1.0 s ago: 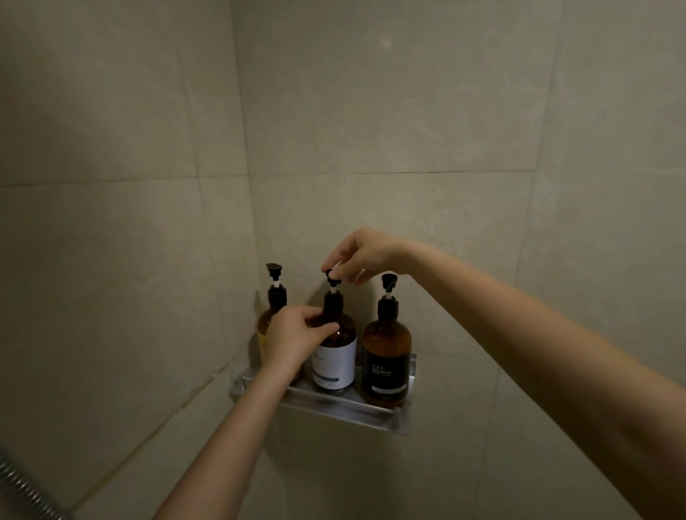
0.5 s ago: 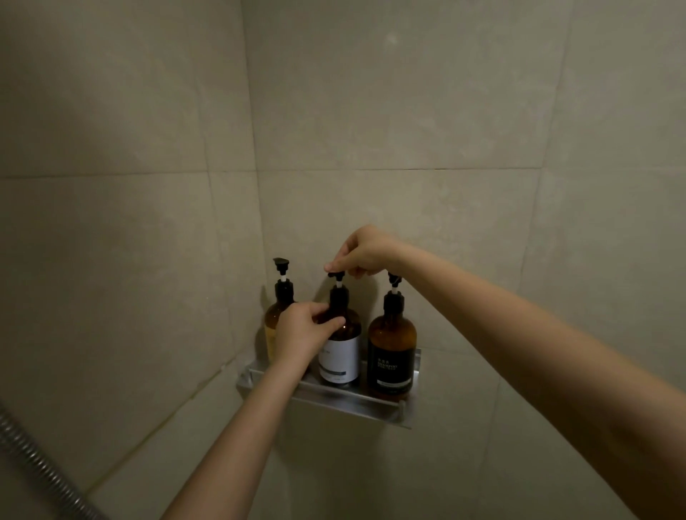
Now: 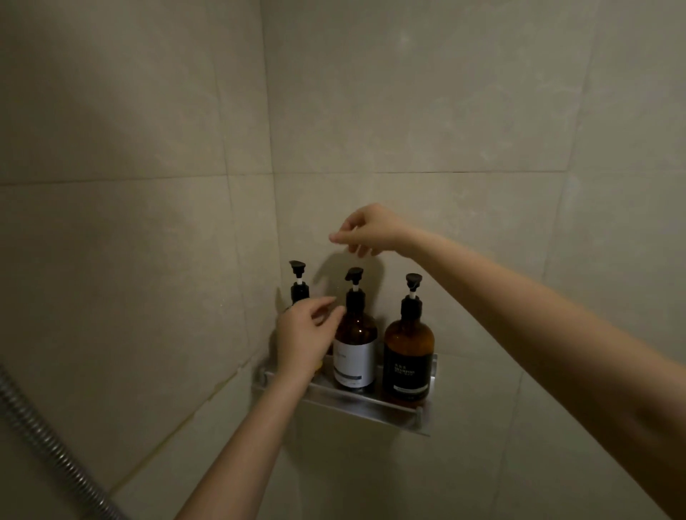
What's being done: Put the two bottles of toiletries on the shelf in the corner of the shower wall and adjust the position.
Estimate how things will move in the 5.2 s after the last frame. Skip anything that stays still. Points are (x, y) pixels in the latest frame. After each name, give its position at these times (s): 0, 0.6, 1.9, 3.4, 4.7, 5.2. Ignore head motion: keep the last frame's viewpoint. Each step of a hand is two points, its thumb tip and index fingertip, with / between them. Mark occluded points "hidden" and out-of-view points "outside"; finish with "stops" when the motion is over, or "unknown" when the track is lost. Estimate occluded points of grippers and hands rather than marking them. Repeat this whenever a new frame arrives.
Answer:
amber pump bottle with yellow label: (301, 325) (301, 333) (305, 334) (312, 335) stops
left hand: (341, 309)/(332, 295) (303, 321)/(287, 303) (301, 324)/(287, 303) (309, 323)/(297, 302) (380, 340)/(365, 312) (374, 342)/(353, 310)
right hand: (329, 236)/(339, 240) (290, 265)/(291, 263) (308, 222)/(318, 227) (399, 361)/(422, 328) (398, 351)/(417, 310) (403, 357)/(415, 315)

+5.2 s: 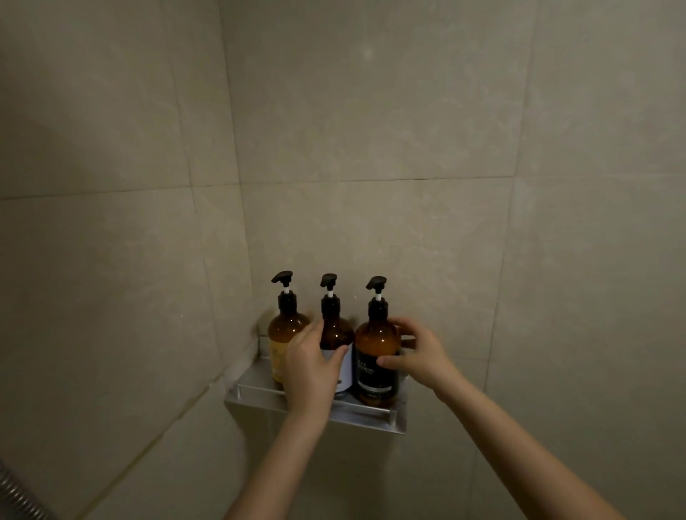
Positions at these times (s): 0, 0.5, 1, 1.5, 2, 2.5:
left hand: (347, 346)/(325, 316) (395, 346)/(371, 314) (378, 342)/(369, 319) (292, 332)/(271, 316) (290, 331)/(273, 317) (277, 327)/(269, 315)
right hand: (375, 359)/(386, 317) (367, 270)/(366, 271) (369, 269)/(365, 269) (317, 274)/(320, 273) (326, 254)/(330, 251) (386, 360)/(397, 335)

